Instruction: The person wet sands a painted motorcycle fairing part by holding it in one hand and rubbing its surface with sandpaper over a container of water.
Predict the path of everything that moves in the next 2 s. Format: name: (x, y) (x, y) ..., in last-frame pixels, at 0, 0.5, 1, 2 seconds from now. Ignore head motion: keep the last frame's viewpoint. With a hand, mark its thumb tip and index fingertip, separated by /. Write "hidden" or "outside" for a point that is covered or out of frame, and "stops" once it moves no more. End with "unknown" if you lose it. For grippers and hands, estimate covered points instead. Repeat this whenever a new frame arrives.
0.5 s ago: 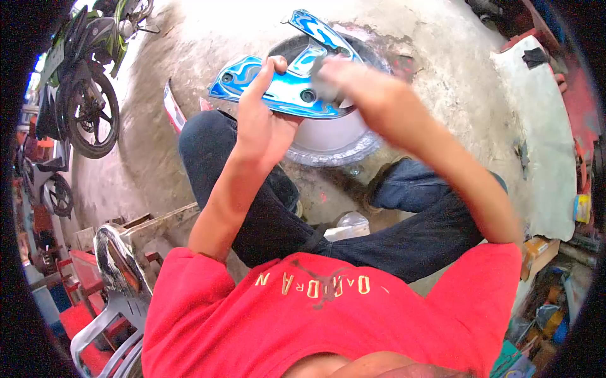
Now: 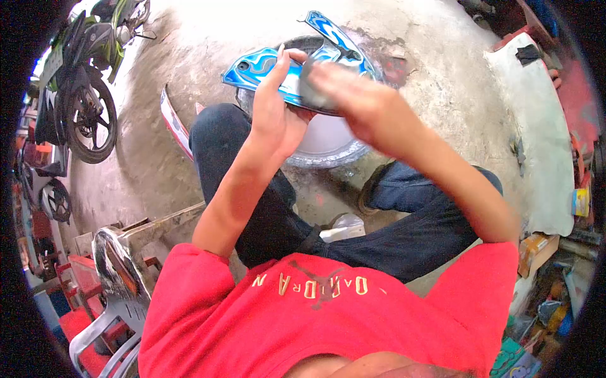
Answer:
gray piece of sandpaper: (314, 87) (355, 45) (323, 81) (358, 43)
left hand: (281, 53)/(300, 55) (278, 50)/(302, 41) (271, 48)/(289, 51) (270, 49)/(285, 54)
right hand: (339, 99)/(316, 77) (364, 73)/(348, 52) (355, 93)/(327, 72) (372, 80)/(357, 58)

